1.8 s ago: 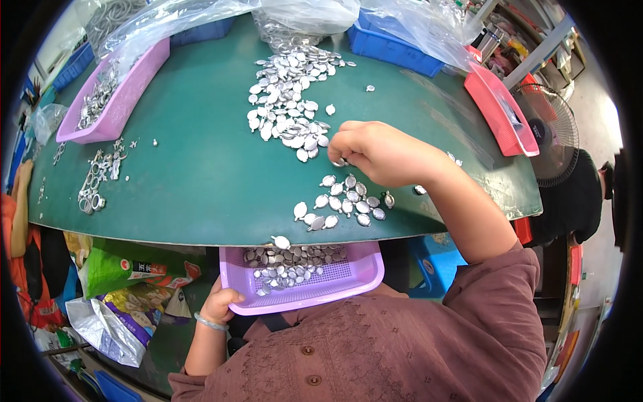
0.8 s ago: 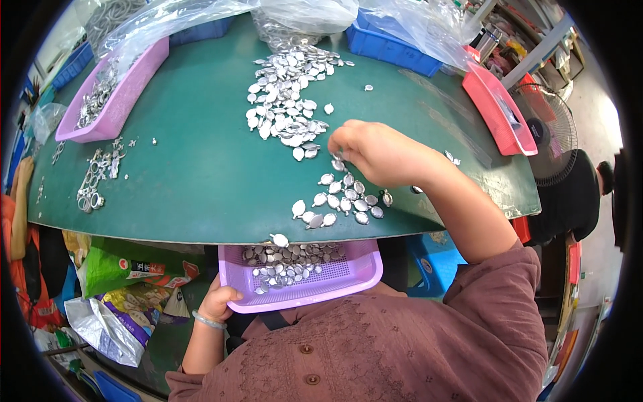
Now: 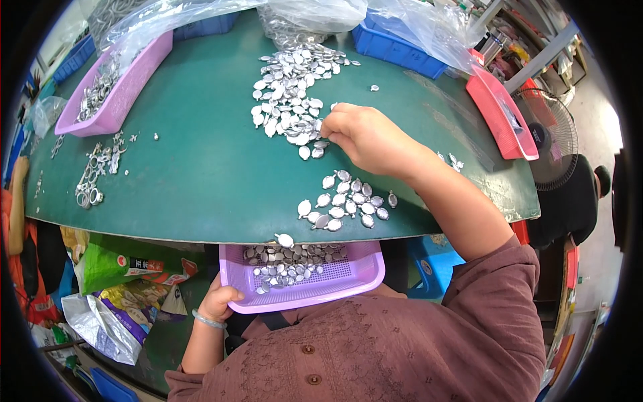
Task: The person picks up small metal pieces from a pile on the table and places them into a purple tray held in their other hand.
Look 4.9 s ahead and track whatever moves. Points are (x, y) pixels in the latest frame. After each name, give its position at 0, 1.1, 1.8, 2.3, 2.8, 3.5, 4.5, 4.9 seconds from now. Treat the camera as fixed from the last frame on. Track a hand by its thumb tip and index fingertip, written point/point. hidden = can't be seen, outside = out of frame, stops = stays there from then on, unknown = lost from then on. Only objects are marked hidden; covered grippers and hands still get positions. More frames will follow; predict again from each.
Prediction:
silver oval metal piece: (304, 152) (304, 152) (304, 152) (304, 152) (304, 152) (304, 152) (284, 151) (279, 153)
right hand: (333, 137)/(329, 136) (326, 151)/(315, 147) (316, 154)/(299, 148) (314, 165)/(313, 159) (321, 163)/(316, 156) (407, 157)/(405, 151) (293, 149)/(286, 144) (283, 151)/(281, 147)

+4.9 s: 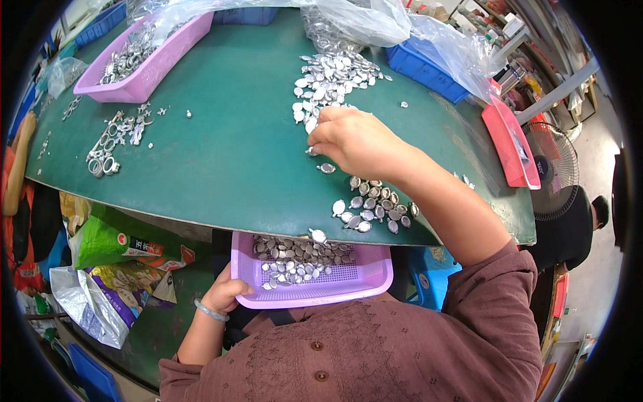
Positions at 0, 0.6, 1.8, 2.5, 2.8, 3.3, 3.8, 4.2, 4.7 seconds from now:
silver oval metal piece: (312, 152) (336, 179) hidden hidden hidden hidden hidden hidden hidden
right hand: (319, 150)/(316, 146) (398, 190)/(388, 168) (350, 159)/(332, 144) (373, 169)/(366, 158) (371, 170)/(358, 162) (377, 170)/(373, 166) (377, 161)/(367, 158) (384, 148)/(377, 144) (384, 150)/(371, 142)

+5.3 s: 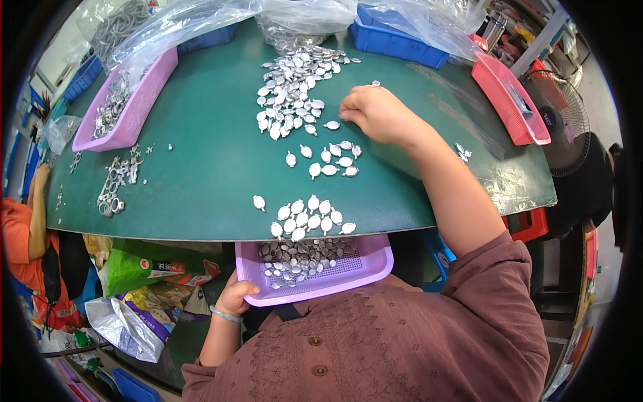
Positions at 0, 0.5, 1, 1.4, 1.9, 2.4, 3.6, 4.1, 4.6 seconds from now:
right hand: (348, 114)/(341, 111) (356, 108)/(342, 107) (332, 154)/(333, 145) (333, 168)/(334, 160) (326, 169)/(322, 160) (321, 162)/(319, 156) (304, 139)/(297, 130) (298, 134)/(293, 131) (305, 145)/(299, 138)

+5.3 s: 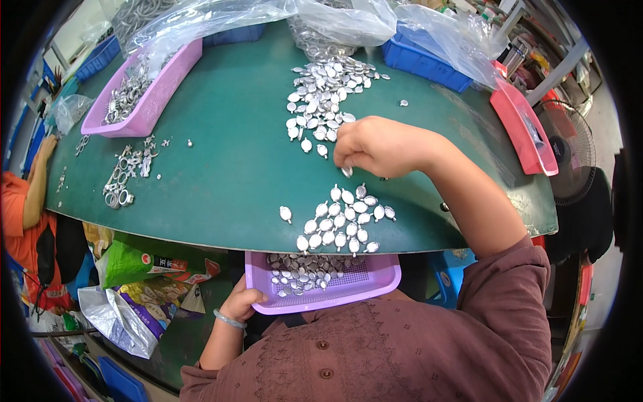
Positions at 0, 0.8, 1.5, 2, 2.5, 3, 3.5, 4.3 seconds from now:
right hand: (348, 157)/(343, 157) (351, 133)/(337, 136) (353, 144)/(348, 142) (369, 134)/(355, 136) (368, 122)/(352, 117) (360, 143)/(359, 132) (350, 132)/(359, 121) (352, 133)/(339, 127)

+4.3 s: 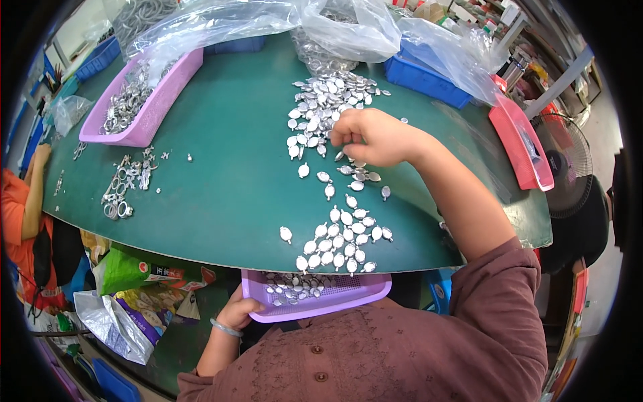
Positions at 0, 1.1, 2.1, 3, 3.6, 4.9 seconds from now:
right hand: (351, 152)/(338, 145) (344, 166)/(332, 159) (343, 153)/(339, 147) (336, 172)/(326, 164) (330, 149)/(314, 144) (298, 142)/(295, 139)

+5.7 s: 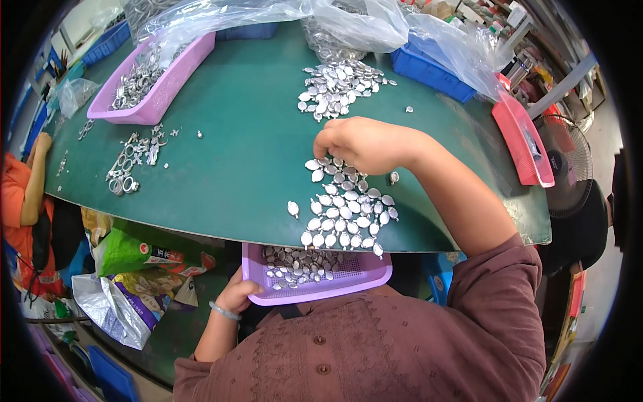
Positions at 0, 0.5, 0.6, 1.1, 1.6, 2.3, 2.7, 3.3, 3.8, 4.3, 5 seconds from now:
pile of silver oval metal pieces: (340, 87) (340, 87) (340, 87) (340, 87) (340, 87) (333, 93) (331, 101) (342, 121) (353, 126) (340, 129) (346, 135)
right hand: (340, 153)/(322, 154) (335, 171)/(316, 170) (337, 176)/(315, 175) (314, 209)/(299, 203) (359, 210)/(349, 164) (337, 70)/(339, 61) (344, 107)/(340, 93) (312, 93)/(309, 84) (358, 76)/(358, 67) (342, 105)/(329, 96) (317, 113)/(308, 88)

